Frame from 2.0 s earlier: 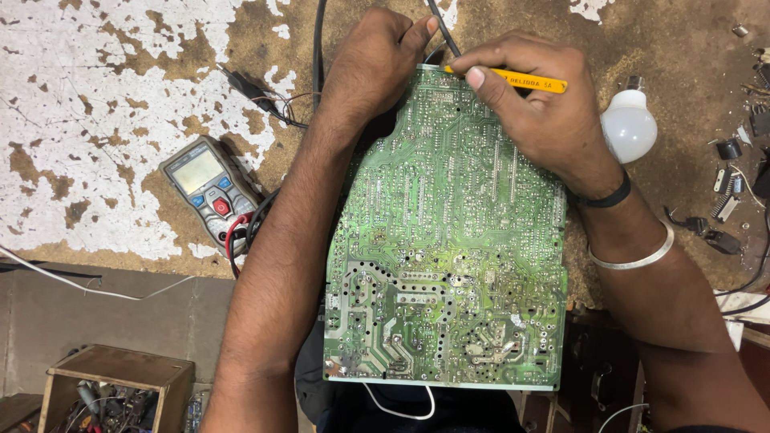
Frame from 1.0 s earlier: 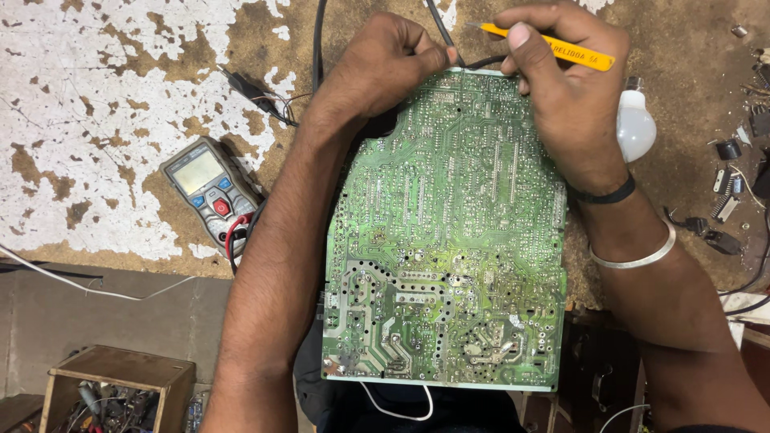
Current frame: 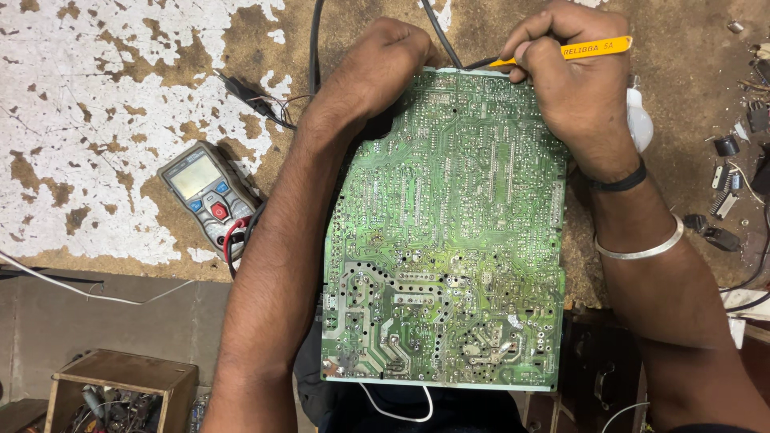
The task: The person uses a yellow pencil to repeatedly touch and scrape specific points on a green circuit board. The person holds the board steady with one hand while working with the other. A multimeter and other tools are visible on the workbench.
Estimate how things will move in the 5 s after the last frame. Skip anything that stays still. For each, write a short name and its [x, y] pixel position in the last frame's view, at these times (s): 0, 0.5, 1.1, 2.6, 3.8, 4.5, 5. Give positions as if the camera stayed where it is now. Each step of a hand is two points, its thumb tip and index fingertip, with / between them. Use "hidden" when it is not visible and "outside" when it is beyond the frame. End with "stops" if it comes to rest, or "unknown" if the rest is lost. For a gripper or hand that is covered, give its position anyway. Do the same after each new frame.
yellow pencil-like tool: [563, 52] [563, 51] [565, 51] [504, 60] [483, 67] stops
left hand: [423, 40]/[441, 64] [422, 43]/[432, 71] [428, 44]/[428, 77] [441, 51]/[409, 85] [458, 69]/[465, 74] stops
right hand: [536, 42]/[513, 54] [536, 40]/[511, 55] [535, 43]/[512, 55] [501, 67]/[484, 41] [527, 69]/[505, 71] stops

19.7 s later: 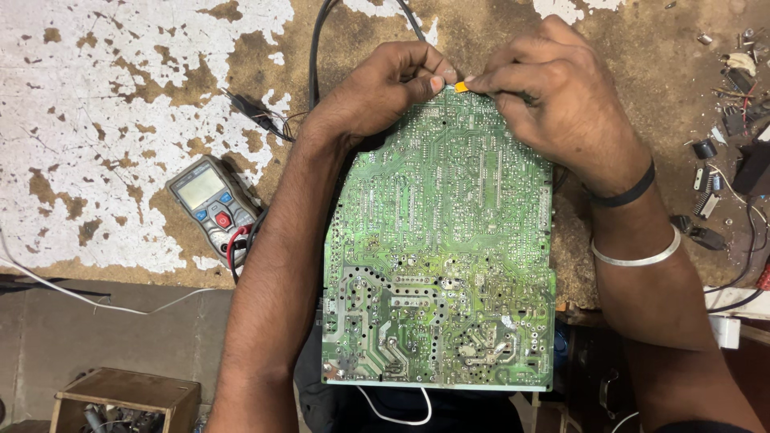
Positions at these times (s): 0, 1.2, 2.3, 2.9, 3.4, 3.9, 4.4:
yellow pencil-like tool: [462, 87] [493, 71] [490, 70] [492, 71] [462, 85] [401, 59] [459, 13]
left hand: [446, 83]/[450, 81] [450, 82]/[456, 86] [448, 82]/[451, 90] [447, 81]/[450, 92] [447, 82]/[446, 90] [372, 80]/[366, 99] [393, 88]/[387, 105]
right hand: [501, 89]/[482, 88] [503, 84]/[481, 87] [511, 83]/[481, 86] [509, 83]/[480, 87] [502, 94]/[474, 91] [386, 74]/[396, 48] [468, 26]/[438, 49]

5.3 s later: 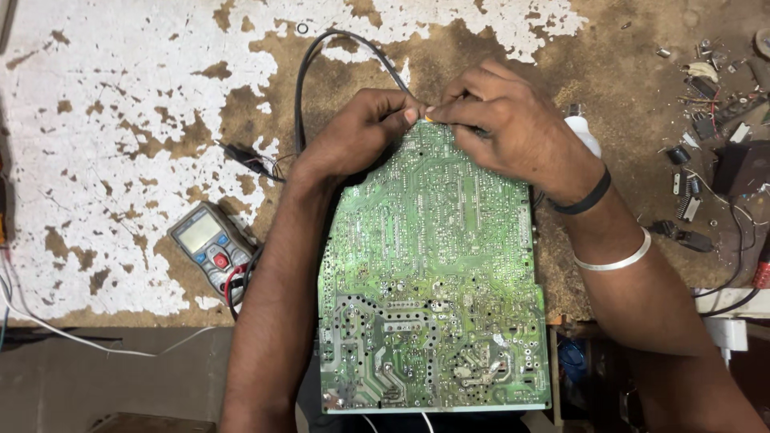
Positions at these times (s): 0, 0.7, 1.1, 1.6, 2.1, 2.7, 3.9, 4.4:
yellow pencil-like tool: [431, 117] [444, 112] stops
left hand: [420, 108]/[418, 134] [423, 109]/[430, 124] [427, 107]/[429, 128] [429, 108]/[434, 124] [431, 107]/[438, 119] [431, 105]/[430, 126] [429, 107]/[437, 122] [430, 107]/[435, 121]
right hand: [458, 126]/[441, 118] [471, 125]/[448, 116] [471, 118]/[455, 117] [479, 116]/[461, 117] [474, 118]/[458, 118] [476, 113]/[455, 113] [481, 106]/[458, 115] [473, 111]/[454, 116]

